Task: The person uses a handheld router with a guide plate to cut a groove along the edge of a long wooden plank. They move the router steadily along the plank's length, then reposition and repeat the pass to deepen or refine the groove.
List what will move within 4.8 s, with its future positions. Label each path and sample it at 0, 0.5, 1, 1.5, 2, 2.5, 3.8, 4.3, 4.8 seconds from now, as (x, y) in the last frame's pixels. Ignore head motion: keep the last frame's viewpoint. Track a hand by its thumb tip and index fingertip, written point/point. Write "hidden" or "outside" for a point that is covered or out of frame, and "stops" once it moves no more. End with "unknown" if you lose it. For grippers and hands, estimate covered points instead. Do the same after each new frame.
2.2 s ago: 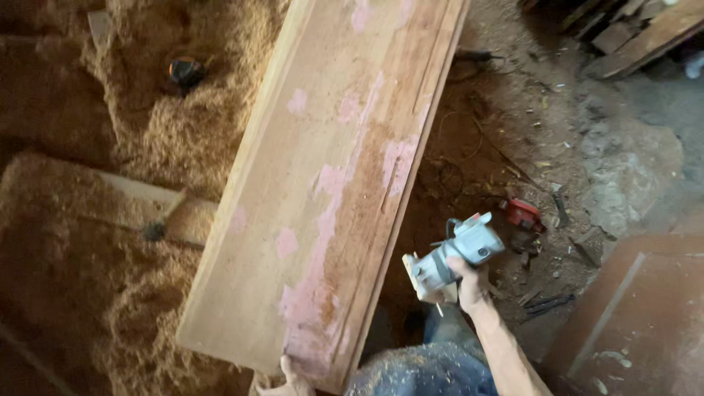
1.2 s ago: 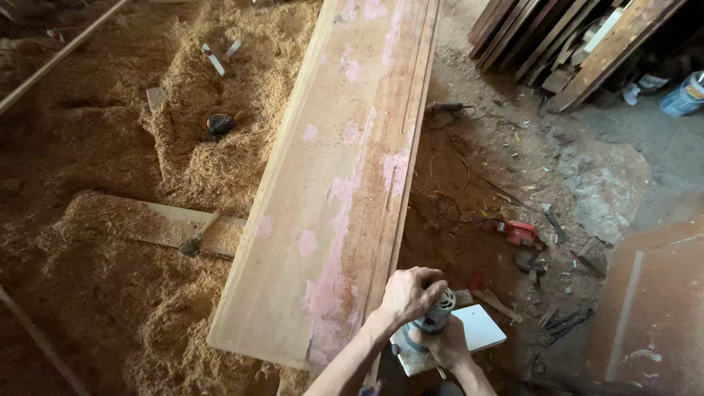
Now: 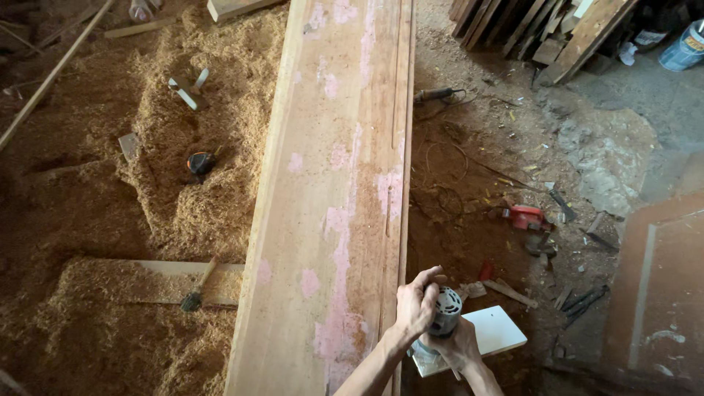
grey handheld router with white guide plate: (442, 317) (444, 341) (451, 371) (426, 367) (399, 357) (375, 395) outside outside outside
left hand: (432, 283)/(437, 267) (434, 314)/(438, 295) (453, 355)/(442, 326) outside/(422, 355) outside/(393, 340) outside/(380, 375) outside outside outside
right hand: (422, 335)/(433, 319) (423, 359)/(435, 341) (431, 387)/(439, 365) (417, 383)/(421, 363) (393, 389)/(402, 355) outside/(413, 391) outside/(446, 395) outside outside

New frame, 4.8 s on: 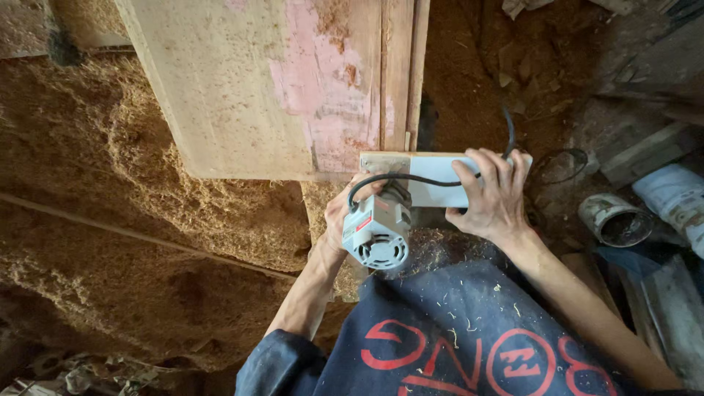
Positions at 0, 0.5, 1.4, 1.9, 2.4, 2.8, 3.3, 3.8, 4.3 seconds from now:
grey handheld router with white guide plate: (380, 225) (375, 221) (371, 211) (370, 197) (373, 188) (377, 184) (384, 152) (393, 117) (380, 129)
left hand: (382, 205)/(377, 184) (379, 203)/(383, 187) (368, 193)/(373, 173) (370, 188)/(368, 161) (373, 187)/(367, 158) (379, 182)/(373, 155) unknown
right hand: (450, 206)/(457, 166) (435, 208)/(432, 166) (398, 205)/(418, 157) (401, 201)/(418, 150) (406, 195)/(419, 148) (411, 185)/(421, 145) unknown

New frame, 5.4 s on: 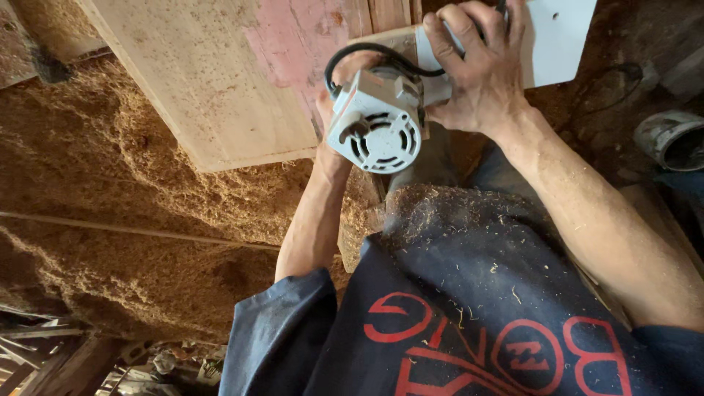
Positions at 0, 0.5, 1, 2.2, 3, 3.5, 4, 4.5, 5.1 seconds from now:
grey handheld router with white guide plate: (380, 119) (388, 160) (395, 191) (389, 123) (378, 94) outside outside outside outside
left hand: (370, 80)/(387, 68) (364, 130)/(380, 105) (400, 155)/(393, 138) (388, 95)/(385, 73) (381, 84)/(376, 57) outside outside outside outside
right hand: (421, 110)/(437, 27) (421, 138)/(436, 70) (421, 160)/(437, 99) (419, 112)/(438, 42) (407, 66)/outside outside outside outside outside

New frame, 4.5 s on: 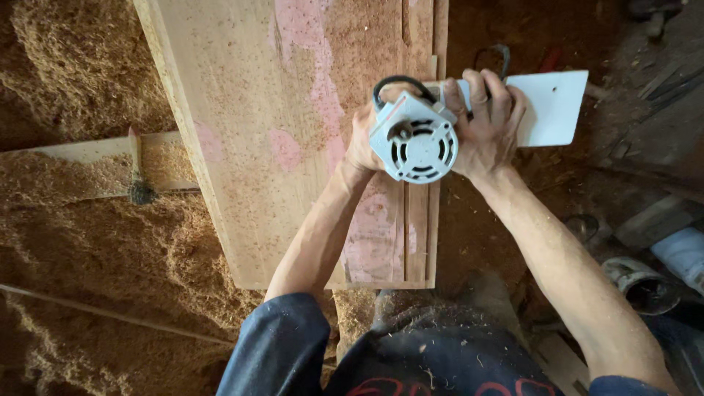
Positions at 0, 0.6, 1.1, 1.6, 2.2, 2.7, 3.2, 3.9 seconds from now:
grey handheld router with white guide plate: (416, 134) (427, 58) (426, 54) (418, 155) (411, 232) (410, 267) (408, 262) (429, 66)
left hand: (424, 147)/(417, 102) (431, 102)/(411, 28) (435, 99)/(410, 17) (425, 157)/(414, 109) (417, 211)/(415, 185) (416, 238)/(414, 216) (411, 231)/(410, 213) (427, 110)/(404, 32)
right hand: (431, 117)/(451, 80) (427, 80)/(458, 32) (431, 71)/(460, 23) (429, 130)/(448, 88) (427, 192)/(445, 154) (430, 227)/(441, 188) (426, 235)/(438, 187) (429, 115)/(458, 36)

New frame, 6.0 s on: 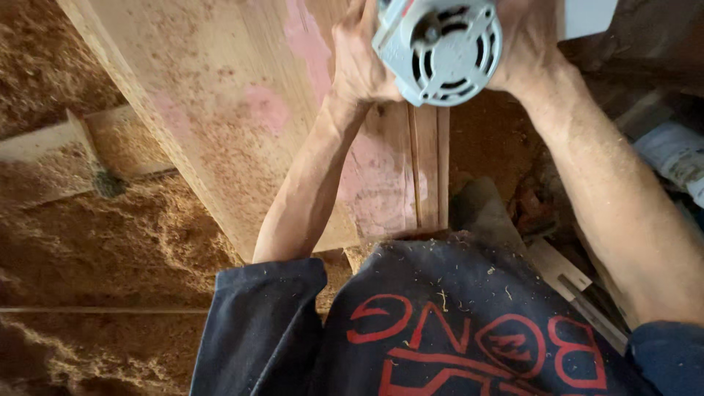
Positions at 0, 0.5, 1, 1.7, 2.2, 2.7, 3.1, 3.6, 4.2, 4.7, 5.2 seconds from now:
grey handheld router with white guide plate: (442, 46) (432, 160) (428, 228) (431, 276) (425, 274) (412, 175) (406, 21) outside outside outside outside
left hand: (430, 57)/outside (440, 164)/(426, 119) (430, 208)/(425, 189) (442, 258)/(429, 239) (429, 237)/(425, 227) (422, 160)/(413, 132) (422, 34)/outside outside outside outside outside

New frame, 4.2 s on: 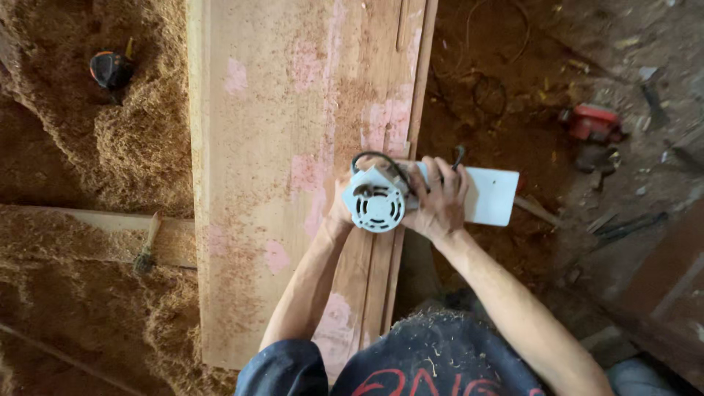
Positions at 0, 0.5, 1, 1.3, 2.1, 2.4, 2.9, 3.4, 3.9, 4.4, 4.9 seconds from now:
grey handheld router with white guide plate: (376, 197) (388, 131) (400, 117) (403, 107) (414, 39) (420, 21) (415, 35) (392, 113) (381, 164) (380, 210) (382, 204)
left hand: (386, 191)/(383, 165) (399, 147)/(395, 109) (400, 132)/(396, 86) (400, 121)/(398, 77) (415, 67)/(399, 14) (416, 49)/outside (415, 68)/(398, 10) (400, 125)/(391, 79) (388, 163)/(386, 133) (387, 209)/(385, 183) (385, 197)/(385, 169)
right hand: (387, 210)/(412, 164) (396, 154)/(422, 105) (401, 139)/(421, 95) (393, 135)/(421, 85) (397, 89)/(433, 31) (406, 75)/(445, 16) (401, 87)/(441, 25) (395, 132)/(422, 80) (391, 172)/(414, 128) (396, 205)/(409, 171) (399, 207)/(414, 165)

